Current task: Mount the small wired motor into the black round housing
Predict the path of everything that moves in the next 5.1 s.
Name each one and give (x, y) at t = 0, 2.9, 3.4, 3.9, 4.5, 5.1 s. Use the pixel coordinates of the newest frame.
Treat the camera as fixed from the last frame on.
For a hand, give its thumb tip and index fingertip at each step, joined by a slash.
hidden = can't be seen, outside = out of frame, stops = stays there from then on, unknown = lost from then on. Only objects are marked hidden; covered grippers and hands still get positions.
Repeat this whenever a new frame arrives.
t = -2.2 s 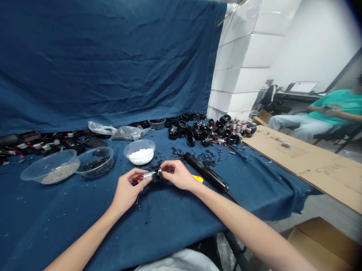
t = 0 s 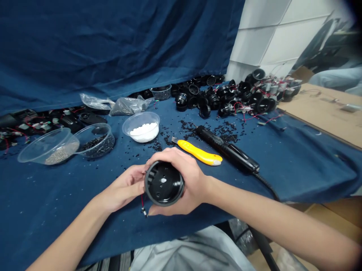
black round housing: (164, 183) hidden (140, 158) (142, 158) (143, 160) (144, 160)
right hand: (144, 219)/(150, 171) (202, 116)/(191, 107) (198, 126)/(201, 127) (195, 118)/(197, 117) (187, 123)/(189, 121) (185, 123)/(187, 122)

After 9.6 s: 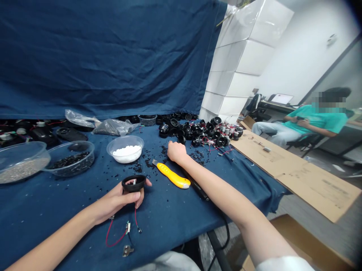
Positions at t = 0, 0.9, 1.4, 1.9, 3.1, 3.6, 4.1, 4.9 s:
black electric screwdriver: (197, 187) (191, 174) (194, 203) (179, 207) (176, 210) (175, 211) (168, 209) (218, 219)
left hand: (142, 192)/(151, 185) (145, 197)/(144, 180) (142, 188)/(135, 173) (138, 189)/(137, 177) (138, 189)/(141, 181) (138, 191)/(141, 183) (138, 192)/(141, 184) (141, 190)/(139, 179)
right hand: (166, 150)/(170, 147) (193, 174)/(194, 174) (209, 205)/(202, 190) (196, 211)/(192, 195) (192, 205)/(187, 192) (191, 212)/(189, 194) (193, 225)/(182, 195) (240, 234)/(227, 204)

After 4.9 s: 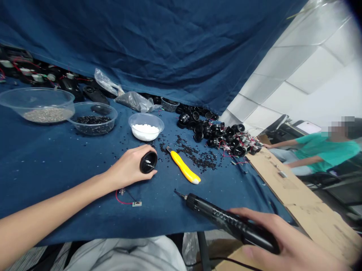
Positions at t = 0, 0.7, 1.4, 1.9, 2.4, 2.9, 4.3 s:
black round housing: (148, 163) (148, 162) (159, 189) (164, 188) (164, 187) (164, 184) (162, 182)
black electric screwdriver: (231, 224) (227, 208) (226, 207) (224, 206) (225, 206) (224, 205) (227, 212)
left hand: (155, 169)/(155, 158) (155, 171)/(156, 158) (160, 205)/(174, 181) (165, 203)/(178, 179) (166, 203)/(177, 179) (168, 200)/(179, 179) (167, 193)/(173, 177)
right hand: (246, 245)/(235, 212) (238, 228)/(231, 200) (236, 224)/(230, 199) (234, 222)/(226, 197) (237, 226)/(228, 199) (235, 224)/(226, 198) (242, 238)/(231, 198)

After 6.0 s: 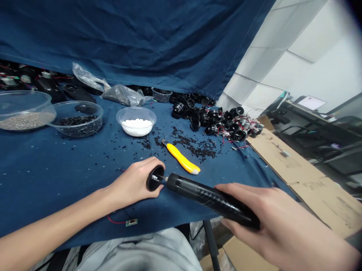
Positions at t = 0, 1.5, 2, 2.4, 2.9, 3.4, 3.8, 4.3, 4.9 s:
black round housing: (155, 178) (143, 157) (144, 157) (142, 159) (141, 170) (145, 183) stops
black electric screwdriver: (214, 200) (216, 163) stops
yellow utility knife: (182, 159) (182, 159) (182, 159) (182, 159) (178, 156) (203, 179) (185, 203) (184, 203) (181, 203)
left hand: (159, 183)/(164, 174) (158, 167)/(155, 152) (159, 169)/(155, 152) (161, 171)/(158, 155) (157, 197)/(161, 171) (158, 211)/(162, 182) (160, 218)/(163, 186) (160, 209)/(162, 184) (161, 204)/(162, 181)

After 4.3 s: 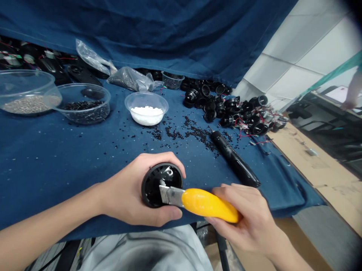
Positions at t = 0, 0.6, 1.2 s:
right hand: (207, 214)/(214, 205) (204, 215)/(211, 209) (204, 216)/(213, 213)

